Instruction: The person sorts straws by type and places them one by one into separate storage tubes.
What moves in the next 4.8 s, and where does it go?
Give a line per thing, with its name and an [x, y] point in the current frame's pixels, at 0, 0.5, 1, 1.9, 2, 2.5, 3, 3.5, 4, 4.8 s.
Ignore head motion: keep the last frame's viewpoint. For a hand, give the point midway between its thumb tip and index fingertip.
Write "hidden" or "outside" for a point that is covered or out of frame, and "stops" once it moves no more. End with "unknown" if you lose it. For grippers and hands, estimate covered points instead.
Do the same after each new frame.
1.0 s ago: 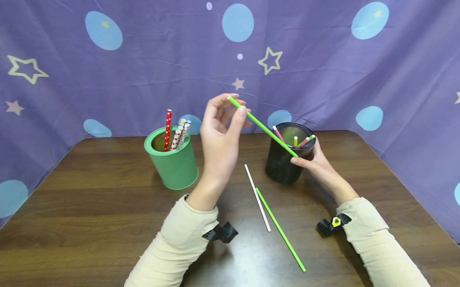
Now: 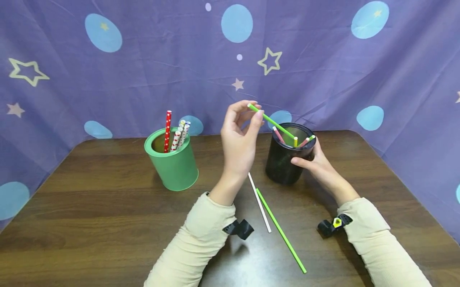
green straw: [277, 125] [281, 136] [294, 143] stops
white straw: [258, 199] [258, 199] [258, 199] [258, 199] [258, 199] [258, 199] [258, 199] [236, 199] [231, 190] [233, 167]
left hand: [253, 108] [266, 114] [265, 114] [244, 135] [247, 141] [249, 159] [246, 169] [238, 171] [238, 168] [236, 134]

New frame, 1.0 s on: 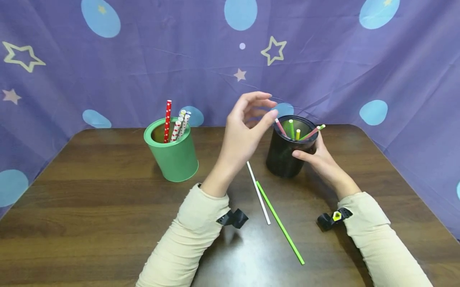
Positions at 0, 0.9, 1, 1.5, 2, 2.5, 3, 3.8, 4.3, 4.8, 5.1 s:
white straw: [258, 191] [258, 191] [258, 191] [258, 191] [258, 191] [235, 191] [231, 182] [233, 158] [242, 140] [249, 114] [253, 109]
left hand: [267, 104] [246, 127] [248, 133] [249, 151] [246, 162] [238, 163] [238, 160] [237, 126] [236, 104] [232, 88] [228, 83]

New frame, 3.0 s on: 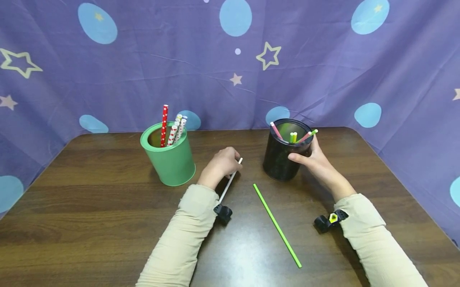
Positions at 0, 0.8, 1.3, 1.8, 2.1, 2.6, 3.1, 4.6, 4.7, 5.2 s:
white straw: [228, 186] [230, 162] [238, 143] [244, 119] [248, 113] [264, 119] [274, 130] [291, 136] stops
left hand: [235, 163] [233, 129] [231, 108] [227, 93] [223, 88] [242, 99] [256, 110] [262, 131] [260, 133] [255, 136]

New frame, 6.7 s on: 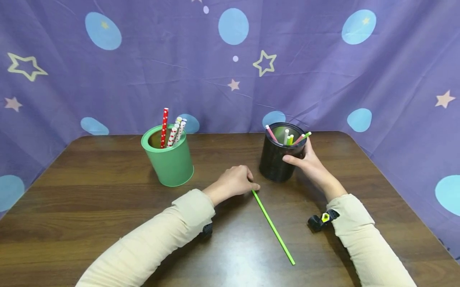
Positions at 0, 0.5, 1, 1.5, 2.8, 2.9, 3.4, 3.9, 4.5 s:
green straw: [272, 226] [266, 221] [260, 224] [221, 214] [243, 116] [242, 112] [264, 121] [274, 138] [278, 138]
left hand: [251, 185] [243, 181] [243, 187] [238, 185] [221, 93] [219, 90] [242, 110] [261, 126] [273, 124]

